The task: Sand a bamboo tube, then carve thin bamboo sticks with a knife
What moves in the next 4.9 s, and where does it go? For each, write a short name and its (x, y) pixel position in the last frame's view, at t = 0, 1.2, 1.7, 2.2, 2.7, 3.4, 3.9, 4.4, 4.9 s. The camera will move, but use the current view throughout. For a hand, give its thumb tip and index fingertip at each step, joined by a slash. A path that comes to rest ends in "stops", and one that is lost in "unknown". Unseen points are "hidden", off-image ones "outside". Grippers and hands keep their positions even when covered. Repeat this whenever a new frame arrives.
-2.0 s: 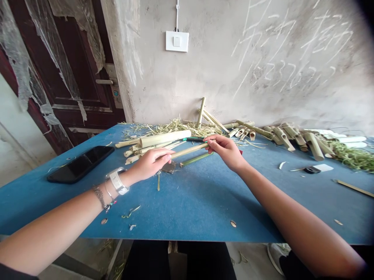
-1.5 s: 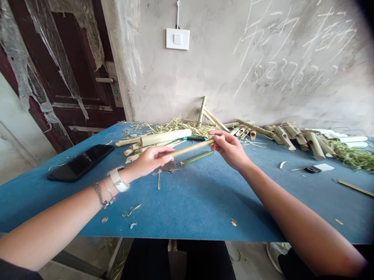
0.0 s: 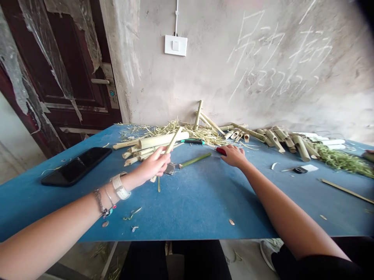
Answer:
thin bamboo stick: (167, 152) (172, 148) (180, 149) (181, 155) (170, 152) (170, 146) (158, 147) (155, 143) (166, 141)
red-handled carving knife: (221, 151) (194, 149) (187, 161) (204, 141) (191, 124) (181, 151) (174, 128) (169, 123) (205, 122)
left hand: (171, 154)/(175, 152) (173, 157)/(177, 150) (177, 161)/(179, 166) (178, 163)/(176, 170) (170, 157)/(168, 163) (168, 151)/(170, 161) (160, 149)/(160, 158) (158, 146)/(157, 153) (165, 146)/(167, 159)
right hand: (221, 156)/(219, 149) (194, 156)/(193, 149) (188, 165)/(190, 163) (202, 143)/(206, 144) (194, 126)/(197, 128) (181, 149)/(184, 152) (175, 129)/(179, 131) (171, 122)/(174, 124) (203, 125)/(204, 128)

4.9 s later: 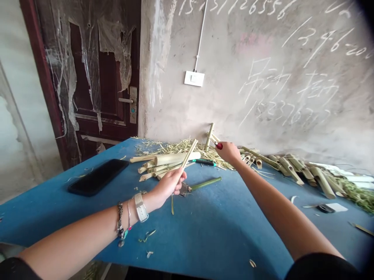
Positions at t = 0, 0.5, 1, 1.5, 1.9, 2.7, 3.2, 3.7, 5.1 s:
thin bamboo stick: (185, 162) (183, 164) (183, 170) (180, 161) (175, 162) (175, 164) (176, 159) (182, 168) (169, 165)
red-handled carving knife: (219, 145) (201, 166) (200, 149) (201, 147) (202, 146) (192, 144) (212, 138) (206, 148) (221, 179)
left hand: (185, 167)/(185, 179) (182, 169)/(186, 177) (180, 169)/(182, 178) (179, 165)/(180, 175) (178, 163)/(181, 171) (177, 163)/(177, 173) (181, 164)/(184, 176) (182, 164)/(186, 174) (176, 160)/(176, 170)
right hand: (217, 147)/(218, 151) (200, 167)/(201, 166) (196, 148)/(198, 149) unknown

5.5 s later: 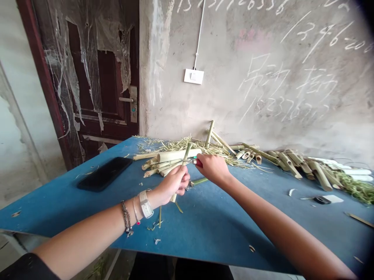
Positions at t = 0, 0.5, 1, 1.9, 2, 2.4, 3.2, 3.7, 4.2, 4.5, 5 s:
thin bamboo stick: (182, 171) (187, 182) (183, 174) (186, 190) (172, 183) (185, 182) (168, 203) (190, 219) (192, 219) stops
red-handled carving knife: (198, 162) (215, 142) (198, 165) (220, 134) (216, 137) (203, 169) (217, 142) (220, 171) (221, 191) (210, 202) (203, 170)
left hand: (189, 166)/(187, 175) (191, 172)/(188, 182) (189, 167)/(187, 178) (185, 172)/(184, 182) (185, 175)/(184, 184) (196, 174)/(190, 187) (183, 192)/(180, 205) (190, 203)/(202, 214) (198, 210)/(204, 222) (204, 211)/(205, 227) (199, 200)/(196, 216)
right hand: (199, 162)/(200, 164) (214, 143)/(216, 146) (199, 164)/(200, 166) (204, 135)/(208, 134) (212, 137)/(214, 139) (204, 167)/(205, 170) (215, 144)/(216, 147) (205, 175)/(197, 172) (214, 187)/(214, 187) (212, 195)/(214, 202) (202, 170)/(202, 171)

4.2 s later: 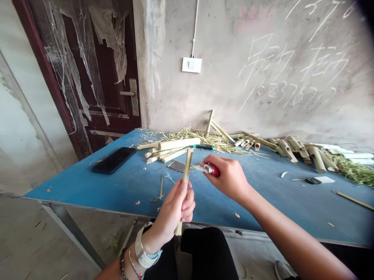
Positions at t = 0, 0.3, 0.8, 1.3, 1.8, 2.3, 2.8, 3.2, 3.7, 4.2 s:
thin bamboo stick: (184, 189) (186, 188) (185, 190) (168, 185) (169, 207) (183, 202) (181, 206) (168, 203) (159, 201) (156, 199)
red-handled carving knife: (210, 169) (201, 179) (197, 155) (175, 144) (210, 124) (202, 175) (185, 156) (170, 155) (162, 152) (159, 151)
left hand: (188, 182)/(194, 191) (193, 182)/(194, 195) (189, 174)/(188, 187) (169, 172)/(169, 179) (176, 184)/(178, 195) (188, 192)/(194, 198) (186, 189)/(184, 203) (175, 188)/(173, 200) (161, 189)/(161, 194) (159, 187)/(158, 193)
right hand: (204, 166)/(205, 166) (203, 173)/(205, 179) (196, 154)/(197, 155) (176, 142)/(176, 141) (207, 124)/(208, 127) (201, 176)/(204, 175) (184, 153)/(185, 153) (170, 151)/(171, 149) (159, 146)/(160, 145) (155, 148)/(155, 147)

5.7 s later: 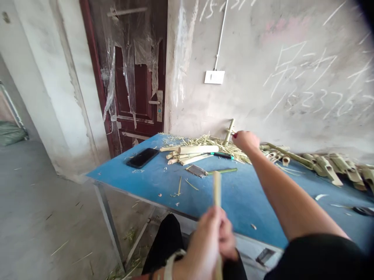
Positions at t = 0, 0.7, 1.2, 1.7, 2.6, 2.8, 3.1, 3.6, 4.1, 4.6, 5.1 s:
thin bamboo stick: (217, 226) (198, 206) (199, 215) (198, 211) (197, 233) (179, 216) (188, 209) (191, 204) (187, 206) (190, 210) (200, 198)
red-handled carving knife: (236, 135) (224, 156) (219, 167) (211, 187) (191, 137) (226, 127) (209, 174) (208, 165) (194, 173) (238, 140) (214, 158)
left hand: (203, 183)/(202, 195) (205, 195)/(207, 205) (203, 194)/(210, 203) (204, 188)/(204, 205) (195, 195)/(188, 204) (187, 192)/(188, 207) (189, 188)/(196, 201) (196, 185)/(198, 200) (191, 184)/(192, 195) (191, 176)/(195, 188) (201, 174)/(210, 186)
right hand: (229, 136)/(230, 141) (209, 161)/(208, 161) (205, 169)/(201, 167) (215, 184)/(214, 187) (191, 143)/(193, 139) (218, 128)/(219, 133) (208, 174)/(209, 177) (210, 162)/(209, 163) (195, 170)/(197, 170) (227, 139)/(229, 141) (221, 163)/(215, 159)

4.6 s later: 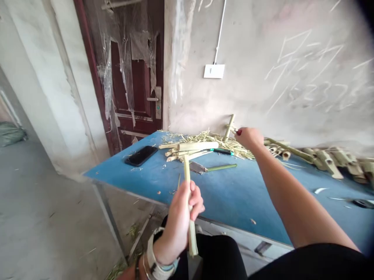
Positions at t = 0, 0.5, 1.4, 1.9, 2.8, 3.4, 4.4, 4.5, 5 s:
thin bamboo stick: (189, 202) (199, 191) (209, 145) (207, 137) (226, 124) (220, 122) (208, 134) (203, 136) (207, 140)
red-handled carving knife: (238, 132) (215, 151) (215, 151) (222, 147) (249, 113) (229, 134) (234, 121) (227, 124) (218, 142)
left hand: (190, 169)/(194, 182) (200, 167)/(210, 179) (197, 138)/(207, 142) (195, 128)/(201, 132) (224, 130)/(229, 129) (219, 130)/(220, 133) (213, 140)/(212, 146) (207, 139)/(207, 146) (212, 143)/(209, 150)
right hand: (227, 131)/(229, 133) (221, 156)/(215, 152) (227, 153)/(219, 147) (219, 141)/(219, 142) (239, 113)/(242, 110) (229, 132)/(230, 133) (229, 121)/(232, 122) (227, 124)/(229, 127) (218, 136)/(219, 139)

